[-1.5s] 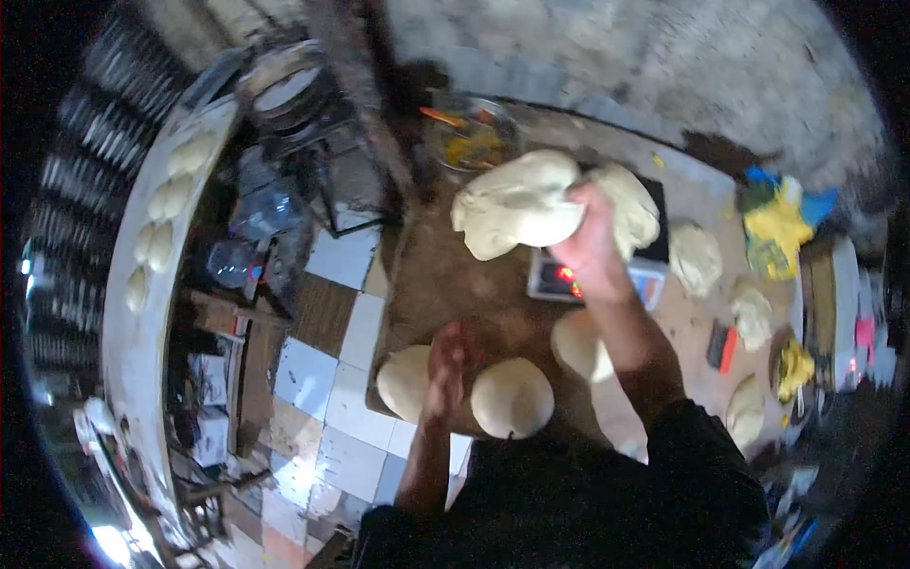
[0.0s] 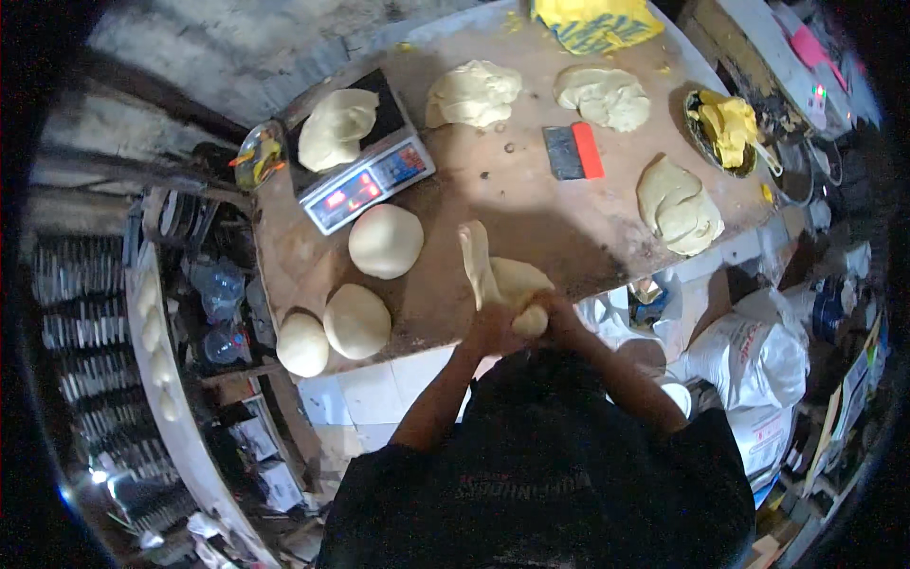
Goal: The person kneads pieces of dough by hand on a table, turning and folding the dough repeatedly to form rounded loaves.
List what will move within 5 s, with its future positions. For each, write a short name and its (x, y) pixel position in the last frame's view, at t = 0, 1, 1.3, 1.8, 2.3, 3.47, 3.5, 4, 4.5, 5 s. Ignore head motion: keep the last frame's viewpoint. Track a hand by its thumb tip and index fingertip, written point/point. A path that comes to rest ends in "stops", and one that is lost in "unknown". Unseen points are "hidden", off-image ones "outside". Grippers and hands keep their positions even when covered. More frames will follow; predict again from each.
pale dough piece: (508, 284) (526, 234) (529, 247) (528, 256) (521, 246) (538, 283) (538, 284) (533, 218) (506, 299) (540, 271)
left hand: (538, 338)/(532, 291) (538, 233)/(520, 190) (550, 261)/(532, 230) (538, 299)/(526, 265) (493, 231)/(478, 217) (550, 340)/(542, 310) (547, 326)/(535, 299) (549, 207)/(536, 183) (522, 301)/(512, 291) (544, 308)/(536, 285)
right hand: (520, 329)/(520, 297) (569, 240)/(569, 231) (536, 251)/(535, 225) (538, 296)/(540, 275) (543, 233)/(549, 212) (549, 334)/(540, 304) (548, 326)/(540, 298) (552, 206)/(559, 195) (512, 311)/(494, 276) (557, 313)/(540, 280)

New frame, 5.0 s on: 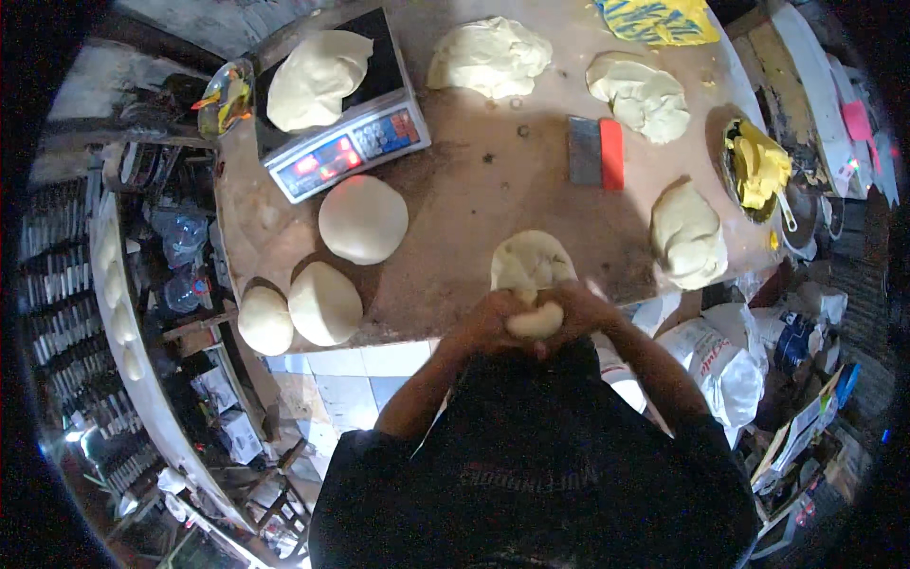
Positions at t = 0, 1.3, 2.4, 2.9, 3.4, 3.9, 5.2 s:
pale dough piece: (533, 277) (492, 293) (464, 279) (414, 293) stops
pale dough piece: (491, 57) (491, 57) (491, 57) (491, 57) (491, 57) (491, 58) (526, 237)
red-handled dough scraper: (594, 152) (594, 152) (594, 152) (594, 152) (504, 159) (435, 152) (421, 153)
left hand: (532, 321)/(526, 292) (500, 300)/(476, 253) (459, 293)/(442, 267) (420, 321)/(372, 311) (515, 199)/(490, 167) (429, 192)/(417, 173) (525, 295)/(516, 282)
right hand: (544, 328)/(531, 287) (488, 261)/(484, 246) (486, 234)/(468, 249) (541, 201)/(549, 180) (523, 188)/(523, 175) (507, 68)/(506, 73) (587, 186)/(548, 172)

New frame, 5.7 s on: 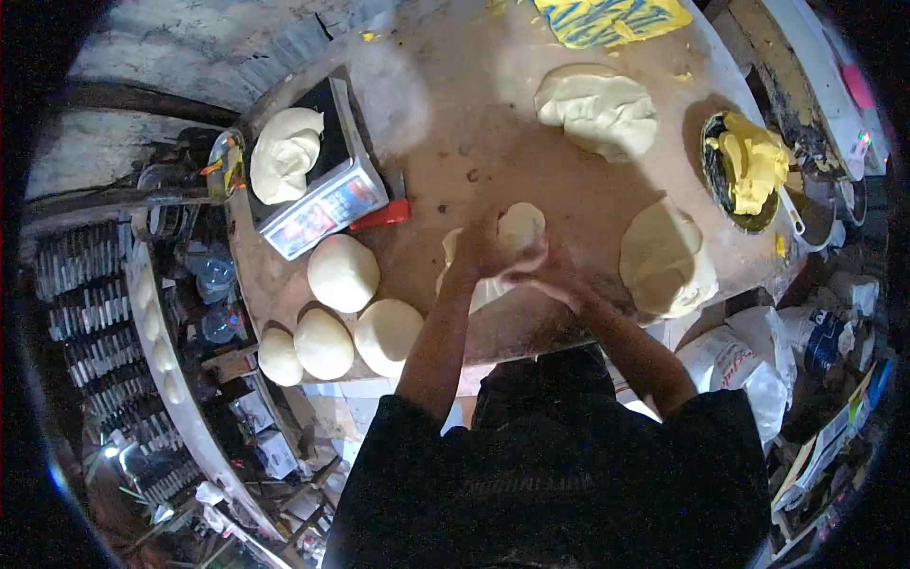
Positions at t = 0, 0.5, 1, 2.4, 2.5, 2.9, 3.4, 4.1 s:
pale dough piece: (500, 250) (501, 327) (526, 290) (525, 320) (526, 298) (540, 249) (490, 357) (518, 243)
left hand: (533, 256)/(503, 223) (511, 369)/(494, 338) (488, 293)/(469, 276) (512, 349)/(506, 328) (497, 281)/(479, 270) (562, 239)/(544, 193) (509, 362)/(497, 345) (491, 206)/(468, 189)
right hand: (519, 289)/(541, 229) (514, 350)/(524, 319) (551, 298)/(549, 268) (528, 352)/(528, 331) (541, 287)/(544, 273) (558, 265)/(573, 242) (485, 378)/(481, 344) (545, 226)/(565, 209)

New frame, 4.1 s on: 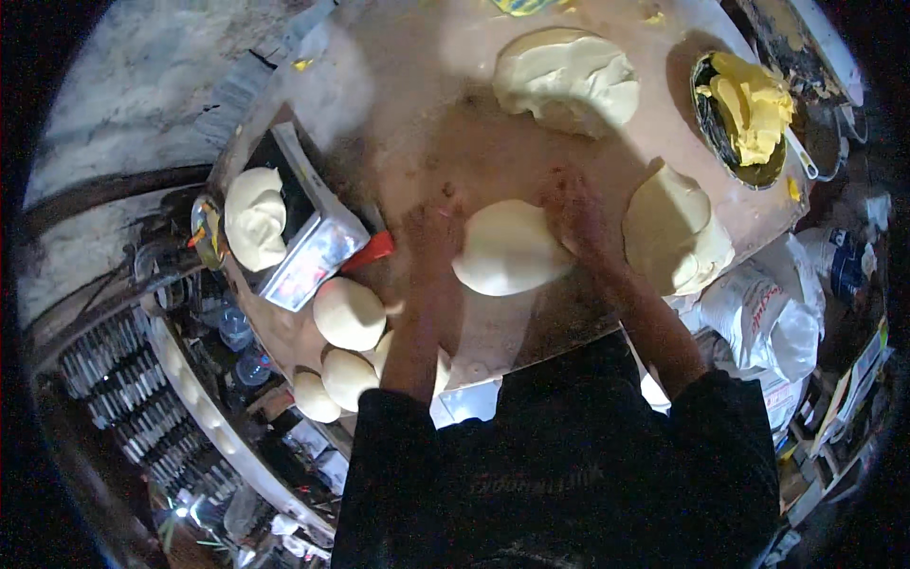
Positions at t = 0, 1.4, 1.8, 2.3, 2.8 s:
pale dough piece: (513, 248) (523, 243) (526, 290) (496, 259) (491, 290)
left hand: (476, 214)/(448, 200) (504, 238)/(483, 217) (524, 308)/(492, 260) (513, 269)/(489, 219) (487, 282)/(444, 257)
right hand: (537, 223)/(556, 196) (528, 200)/(533, 185) (500, 235)/(494, 214) (504, 235)/(505, 210) (467, 268)/(462, 236)

